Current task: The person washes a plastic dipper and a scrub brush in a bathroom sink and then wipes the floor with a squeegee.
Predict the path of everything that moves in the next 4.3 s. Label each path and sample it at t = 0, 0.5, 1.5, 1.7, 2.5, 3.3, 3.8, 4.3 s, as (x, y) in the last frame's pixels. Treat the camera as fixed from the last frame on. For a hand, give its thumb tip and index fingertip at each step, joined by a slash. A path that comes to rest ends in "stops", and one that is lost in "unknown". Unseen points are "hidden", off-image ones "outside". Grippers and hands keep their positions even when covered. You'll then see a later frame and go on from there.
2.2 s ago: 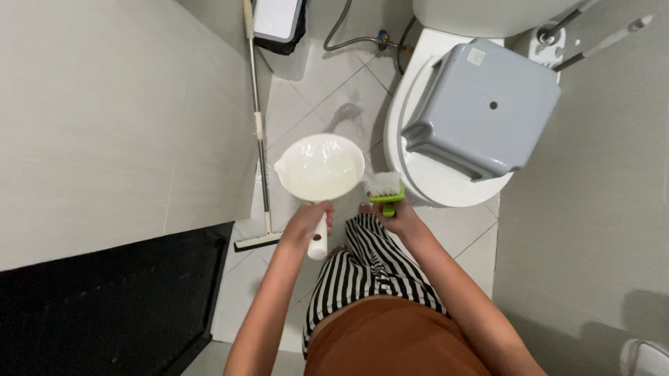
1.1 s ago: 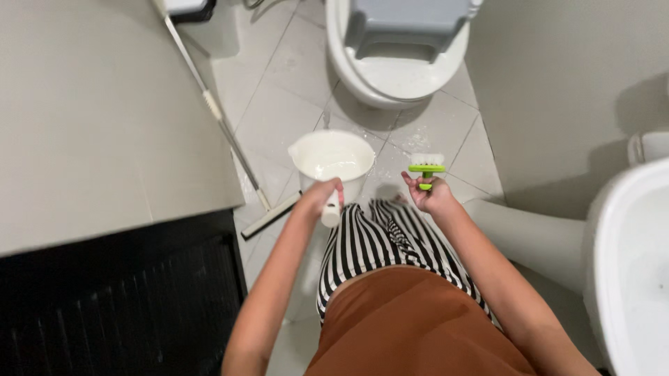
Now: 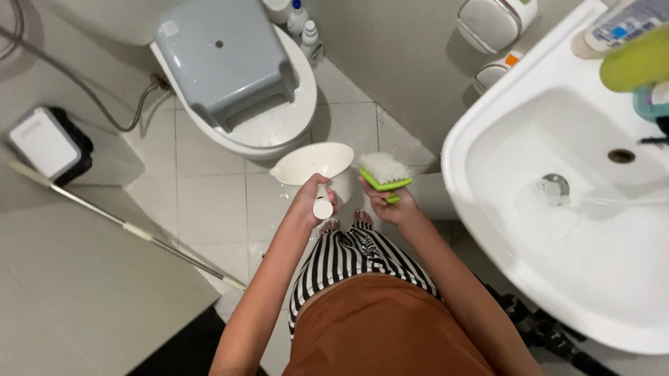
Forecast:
white plastic dipper: (316, 168) (467, 100) (608, 196) (617, 201) (607, 196) (636, 197) (639, 202) (631, 206)
green scrub brush with white bristles: (385, 174) (529, 210) (616, 244) (617, 258) hidden (628, 260) stops
left hand: (327, 177)/(330, 183) (433, 187)/(429, 170) (532, 180)/(536, 159) (536, 182)/(549, 159) (538, 176)/(550, 158) (550, 162)/(564, 146) (550, 152)/(556, 146) (544, 150)/(542, 149)
right hand: (388, 173)/(368, 171) (535, 197)/(501, 175) (648, 249)/(642, 236) (664, 265)/(666, 256) (648, 191)/(630, 175) (583, 201)/(589, 187) (540, 200)/(544, 192) (530, 200)/(540, 190)

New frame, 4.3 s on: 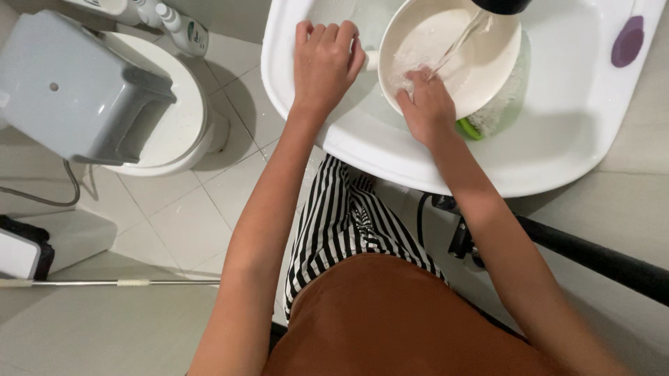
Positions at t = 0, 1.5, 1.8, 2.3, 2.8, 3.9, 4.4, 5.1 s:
white plastic dipper: (445, 56) (448, 34) (448, 34) (448, 34) (444, 56) (192, 205) (173, 344) (57, 373)
left hand: (355, 38)/(349, 39) (420, 64)/(422, 67) (504, 39)/(483, 73) (404, 61)/(388, 25) (397, 88)/(375, 109) (225, 253)/(238, 246) (213, 346)/(211, 352) (127, 339)/(129, 350)
right hand: (400, 91)/(408, 74) (439, 77)/(420, 71) (459, 66)/(436, 54) (463, 40)/(431, 27) (437, 75)/(444, 61) (308, 121)/(288, 110) (247, 246)/(251, 250) (197, 210)/(203, 213)

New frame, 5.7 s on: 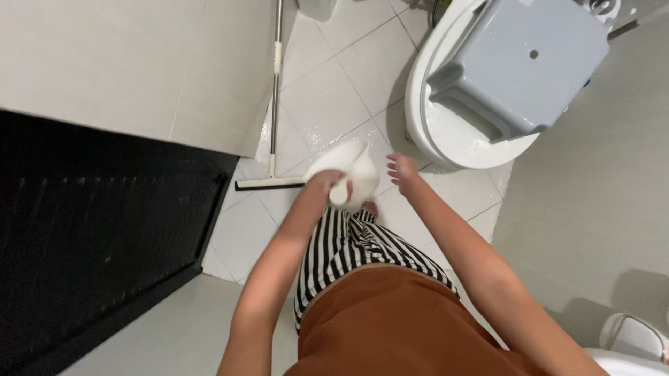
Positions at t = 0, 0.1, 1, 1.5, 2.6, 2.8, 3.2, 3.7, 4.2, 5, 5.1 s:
white plastic dipper: (347, 172) (348, 117) (443, 145) outside outside outside outside outside outside outside outside
left hand: (345, 169)/(349, 176) (341, 131)/(348, 141) (431, 183)/(428, 183) outside outside outside outside outside outside outside outside
right hand: (392, 155)/(386, 157) (401, 146)/(396, 149) (466, 193)/(461, 188) outside outside outside outside outside outside outside outside

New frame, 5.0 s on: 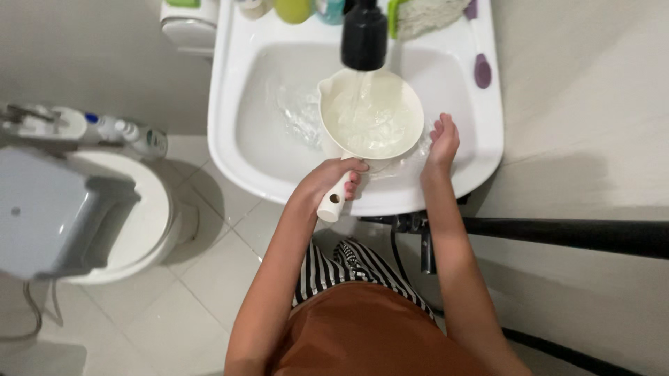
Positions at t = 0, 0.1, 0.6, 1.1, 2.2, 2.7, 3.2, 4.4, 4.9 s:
white plastic dipper: (369, 118) (347, 125) (64, 333) outside outside outside outside outside (27, 344)
left hand: (364, 166)/(366, 169) (354, 174)/(357, 173) (240, 295)/(246, 277) outside outside outside outside (95, 301)/(104, 293) (177, 270)/(181, 272)
right hand: (448, 113)/(444, 111) (429, 110)/(420, 106) (270, 131)/(248, 118) (155, 276)/(143, 288) outside outside outside (146, 247)/(147, 241) (257, 219)/(258, 212)

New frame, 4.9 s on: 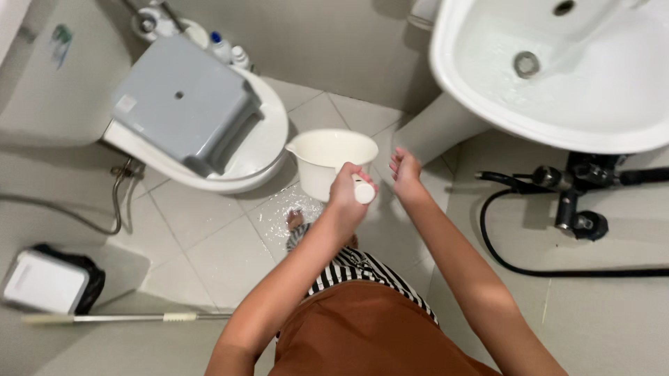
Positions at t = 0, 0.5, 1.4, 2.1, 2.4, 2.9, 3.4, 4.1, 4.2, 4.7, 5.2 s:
white plastic dipper: (333, 162) outside outside outside outside outside (668, 22) (666, 21) (668, 20) (666, 21) outside
left hand: (358, 167)/(359, 170) (482, 84)/(476, 78) (512, 63)/(499, 73) (613, 22)/(592, 37) (636, 16)/(622, 19) (585, 21)/(565, 11) (530, 81)/(521, 85) (523, 86)/(514, 88) (526, 80)/(514, 87) (523, 87)/(515, 84) (529, 83)/(519, 90)
right hand: (399, 151)/(395, 147) (532, 33)/(505, 35) (616, 42)/(611, 35) (607, 25)/(584, 39) (592, 48)/(568, 52) (573, 40)/(558, 52) (575, 35)/(555, 49) (570, 39)/(553, 52) (569, 40)/(553, 52) (581, 35)/(557, 50) (588, 34)/(558, 50)

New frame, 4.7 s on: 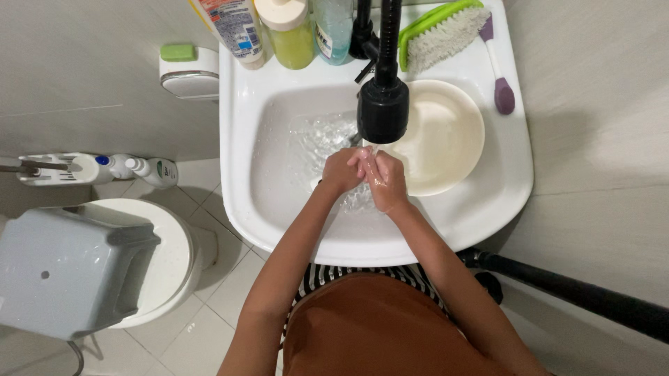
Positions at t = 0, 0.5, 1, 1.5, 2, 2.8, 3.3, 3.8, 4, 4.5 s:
white plastic dipper: (424, 140) (413, 149) (350, 173) (292, 155) (319, 143) (439, 138) (382, 151) (379, 153) (369, 149) (383, 148)
left hand: (368, 170)/(362, 167) (363, 177)/(358, 184) (346, 215)/(342, 220) (320, 236)/(287, 205) (334, 216)/(307, 188) (418, 185)/(418, 191) (348, 192)/(347, 198) (361, 156)/(341, 139) (400, 146)/(404, 150) (384, 131)/(371, 111)
right hand: (364, 151)/(353, 165) (369, 150)/(353, 165) (369, 142)/(362, 154) (340, 157)/(331, 166) (369, 135)/(364, 132) (495, 128)/(486, 120) (421, 126)/(421, 118) (420, 126)/(422, 123) (415, 112)/(427, 104) (369, 129)/(337, 126)

